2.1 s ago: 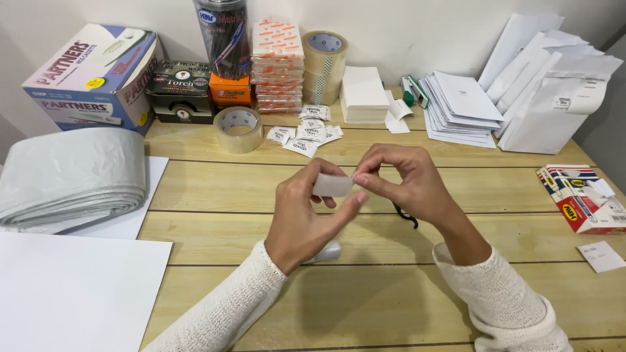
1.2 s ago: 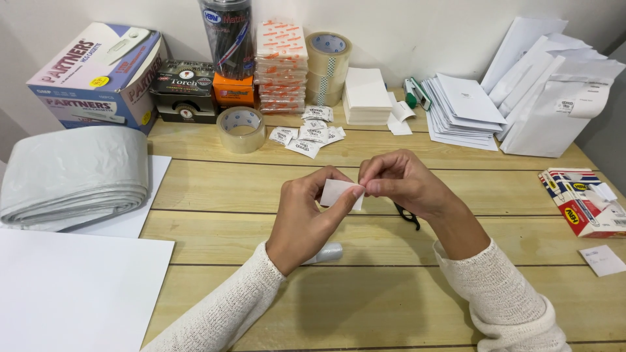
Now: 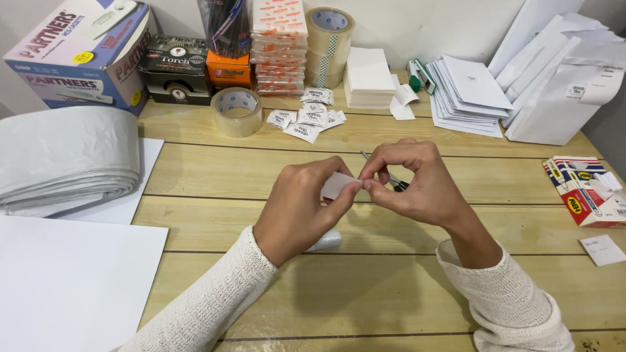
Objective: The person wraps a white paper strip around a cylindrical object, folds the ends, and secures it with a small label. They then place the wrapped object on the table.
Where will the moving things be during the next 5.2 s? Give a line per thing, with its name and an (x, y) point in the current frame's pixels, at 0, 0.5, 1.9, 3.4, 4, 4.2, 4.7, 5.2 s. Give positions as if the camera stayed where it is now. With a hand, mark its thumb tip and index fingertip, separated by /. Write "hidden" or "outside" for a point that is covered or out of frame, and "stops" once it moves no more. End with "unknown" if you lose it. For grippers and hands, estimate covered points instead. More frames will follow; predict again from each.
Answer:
small white printed thank-you label: (338, 186) (340, 186) (337, 186) (351, 162) (340, 159) (346, 169) (385, 146) (391, 138)
translucent label backing paper: (338, 186) (339, 186) (337, 186) (350, 162) (339, 157) (335, 160) (320, 145) hidden
left hand: (352, 182)/(349, 189) (353, 186)/(351, 190) (353, 188)/(349, 192) (341, 172)/(334, 181) (330, 171)/(329, 176) (319, 163)/(318, 170) (307, 144)/(306, 148) (343, 150)/(331, 152)
right hand: (368, 184)/(365, 188) (373, 189)/(363, 190) (369, 192)/(364, 192) (343, 174)/(346, 182) (352, 180)/(353, 183) (363, 172)/(361, 174) (399, 150)/(401, 150) (406, 144)/(404, 142)

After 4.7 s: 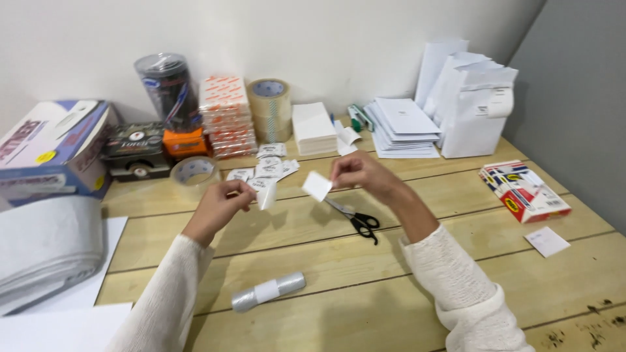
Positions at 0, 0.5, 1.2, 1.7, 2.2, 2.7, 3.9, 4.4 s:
small white printed thank-you label: (317, 186) (324, 178) (298, 192) (277, 204) (278, 228) (300, 231) (251, 243) (249, 255)
translucent label backing paper: (266, 195) hidden hidden (293, 178) stops
left hand: (255, 196)/(255, 199) (297, 194)/(288, 198) (295, 200)/(286, 192) (264, 207)/(261, 206) (257, 259)/(240, 228) (268, 306)/(267, 292) (273, 304)/(264, 289) (265, 309)/(259, 282)
right hand: (330, 187)/(331, 187) (338, 180)/(336, 179) (309, 190)/(308, 194) (306, 194)/(298, 188) (280, 235)/(289, 234) (309, 244)/(312, 235) (269, 302)/(257, 245) (265, 308)/(259, 258)

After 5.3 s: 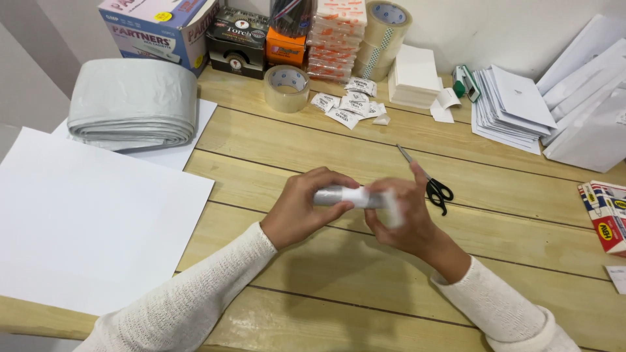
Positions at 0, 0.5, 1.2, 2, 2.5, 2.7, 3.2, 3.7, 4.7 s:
small white printed thank-you label: (391, 208) (384, 134) (401, 129) (418, 129) (418, 124) (416, 122) (404, 130) (389, 179) (389, 183)
grey plastic roll with white paper band: (352, 198) (366, 206) (374, 200) (381, 195) (378, 170) (380, 170) (364, 176) (370, 179) (380, 183)
left hand: (351, 206)/(358, 185) (356, 207)/(368, 211) (373, 214)/(383, 172) (369, 177)/(365, 184) (353, 152)/(361, 150) (374, 171)/(365, 152) (361, 165)/(358, 152) (370, 177)/(365, 161) (378, 180)/(377, 164)
right hand: (366, 201)/(383, 183) (378, 219)/(388, 146) (374, 216)/(402, 145) (380, 201)/(420, 147) (389, 174)/(417, 141) (390, 172)/(415, 141) (419, 154)/(415, 138) (389, 189)/(396, 185) (382, 193)/(396, 184)

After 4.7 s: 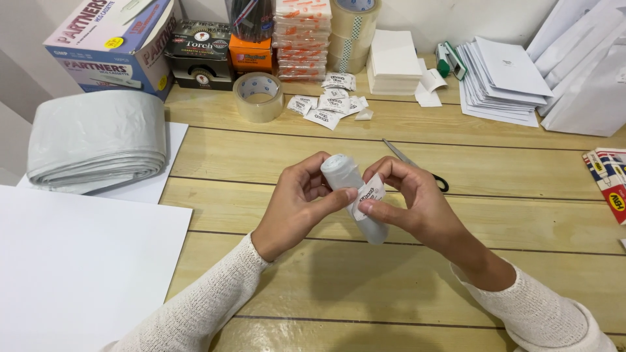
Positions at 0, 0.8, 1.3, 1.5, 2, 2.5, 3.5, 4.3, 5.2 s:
small white printed thank-you label: (368, 197) (368, 202) (369, 223) (373, 240) (364, 218) (353, 218) (336, 208) (327, 184) (331, 204)
grey plastic roll with white paper band: (356, 199) (361, 204) (360, 216) (364, 230) (358, 211) (348, 209) (333, 204) (326, 183) (330, 203)
left hand: (355, 195)/(352, 177) (364, 216)/(357, 185) (361, 230)/(357, 197) (366, 246)/(364, 212) (368, 219)/(362, 169) (348, 199)/(347, 185) (331, 175)/(330, 174) (318, 162)/(313, 168) (325, 193)/(328, 179)
right hand: (362, 208)/(377, 195) (370, 210)/(378, 198) (372, 215)/(374, 209) (372, 234)/(357, 210) (360, 230)/(368, 207) (353, 210)/(345, 203) (334, 211)/(331, 205) (340, 189)/(337, 179) (336, 211)/(331, 185)

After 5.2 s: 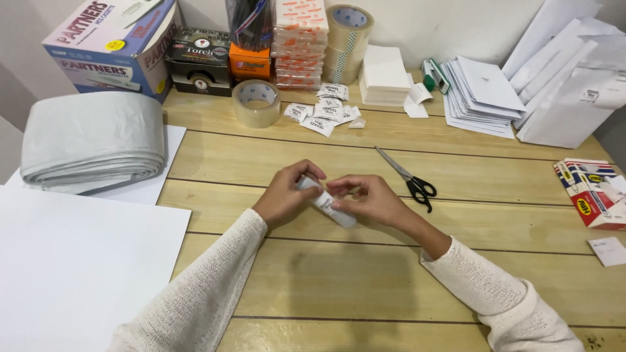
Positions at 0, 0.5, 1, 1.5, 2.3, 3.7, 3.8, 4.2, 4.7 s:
small white printed thank-you label: (328, 203) (316, 189) (407, 125) (390, 122) (261, 105) (212, 58) (214, 61) (220, 63) hidden
grey plastic roll with white paper band: (327, 202) (317, 188) (408, 127) (391, 123) (262, 105) (211, 52) (214, 55) (221, 56) (219, 59)
left hand: (323, 192)/(325, 180) (289, 147)/(300, 149) (297, 176)/(299, 177) (296, 174)/(299, 169) (209, 93)/(220, 93) (229, 73)/(215, 64) (223, 74)/(206, 59) (225, 75)/(215, 61) (221, 63)/(212, 62)
right hand: (332, 210)/(328, 186) (316, 192)/(313, 181) (411, 124)/(408, 120) (392, 124)/(394, 115) (257, 111)/(260, 86) (217, 67)/(220, 24) (227, 77)/(222, 36) (333, 149)/(325, 119) (397, 180)/(390, 166)

